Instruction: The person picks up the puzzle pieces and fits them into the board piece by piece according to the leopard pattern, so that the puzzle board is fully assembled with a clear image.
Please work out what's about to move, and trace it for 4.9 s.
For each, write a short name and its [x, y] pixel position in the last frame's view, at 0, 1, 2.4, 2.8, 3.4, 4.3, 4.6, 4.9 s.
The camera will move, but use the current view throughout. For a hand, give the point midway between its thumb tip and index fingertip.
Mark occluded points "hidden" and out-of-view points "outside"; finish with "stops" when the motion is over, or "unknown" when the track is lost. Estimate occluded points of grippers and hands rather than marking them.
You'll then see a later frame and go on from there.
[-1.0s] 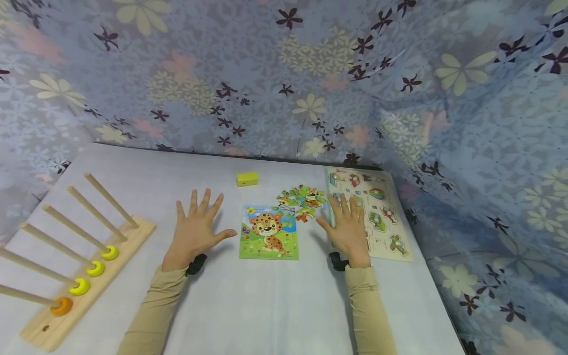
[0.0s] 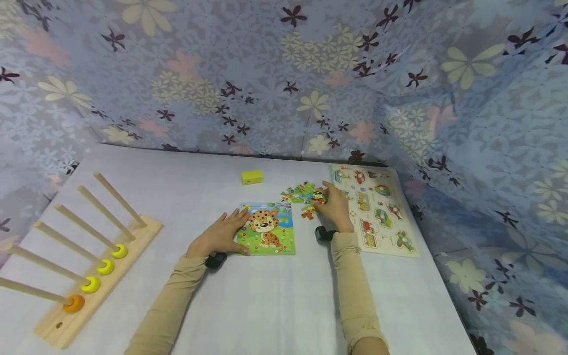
green corner puzzle piece: [307, 187] [307, 187] [307, 187] [309, 187] [312, 192] [286, 232] [286, 246] [286, 246]
right hand: [325, 192] [320, 196] [293, 197] [314, 182] [316, 190] [289, 230] [289, 229] [305, 214]

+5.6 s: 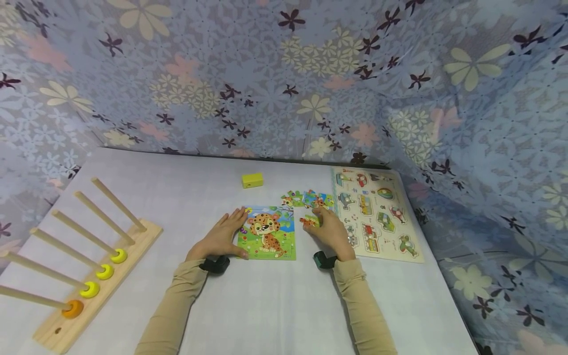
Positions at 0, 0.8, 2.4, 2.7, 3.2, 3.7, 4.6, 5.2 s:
leopard body puzzle piece: [310, 222] [314, 228] [269, 242] [269, 243] stops
leopard face puzzle piece: [317, 205] [322, 214] hidden [275, 236] [276, 225] stops
right hand: [315, 218] [319, 211] [273, 239] [273, 238] [278, 224] [278, 221] [281, 219] [278, 223]

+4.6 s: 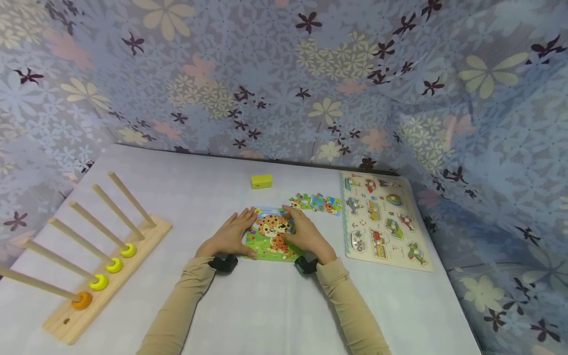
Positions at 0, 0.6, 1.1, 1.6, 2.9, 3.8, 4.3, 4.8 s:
leopard cheek and grass puzzle piece: [296, 201] [296, 201] [296, 201] [296, 201] [298, 204] [295, 202] [278, 211] [268, 220]
right hand: [289, 220] [285, 224] [278, 225] [275, 224] [300, 210] [298, 202] [282, 213] [276, 217]

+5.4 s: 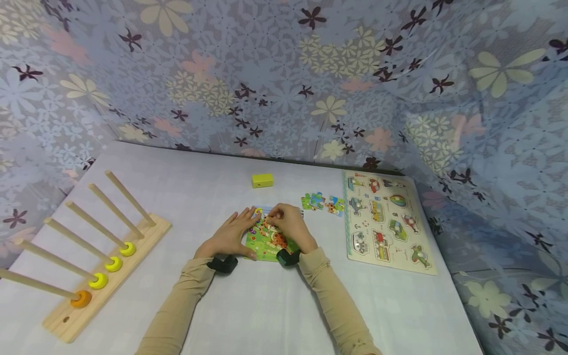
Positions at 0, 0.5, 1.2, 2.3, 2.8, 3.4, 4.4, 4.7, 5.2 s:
blue sky and tree corner puzzle piece: [318, 200] [318, 200] [318, 200] [313, 201] [307, 204] [284, 216] [289, 208] [296, 213] [297, 216]
right hand: [275, 219] [279, 221] [275, 228] [324, 202] [316, 202] [283, 215] [300, 209] [309, 206] [301, 212]

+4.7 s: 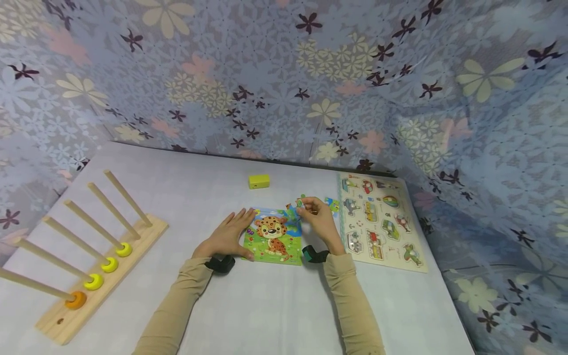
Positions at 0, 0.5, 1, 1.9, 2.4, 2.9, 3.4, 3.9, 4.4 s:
blue and green edge puzzle piece: [335, 206] [335, 206] [335, 206] [332, 208] [325, 210] [295, 221] [296, 231] stops
right hand: [305, 206] [297, 212] [295, 219] [337, 206] [324, 208] [295, 219] [308, 232] [301, 225] [298, 232]

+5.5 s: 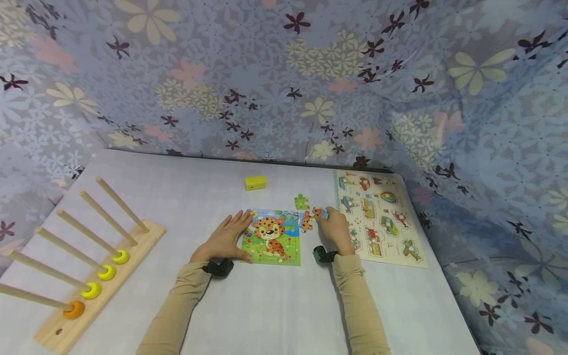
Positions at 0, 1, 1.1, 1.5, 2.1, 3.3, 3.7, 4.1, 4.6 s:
leopard ear and sky corner puzzle piece: [320, 213] [260, 209] [258, 210] [256, 215] stops
green grass corner puzzle piece: [301, 202] [301, 202] [301, 202] [301, 202] [301, 202] [301, 205] [309, 205] [309, 206] [254, 244]
right hand: [329, 211] [269, 204] [267, 204] [260, 212] [262, 212] [309, 201] [313, 207] [311, 204] [260, 234]

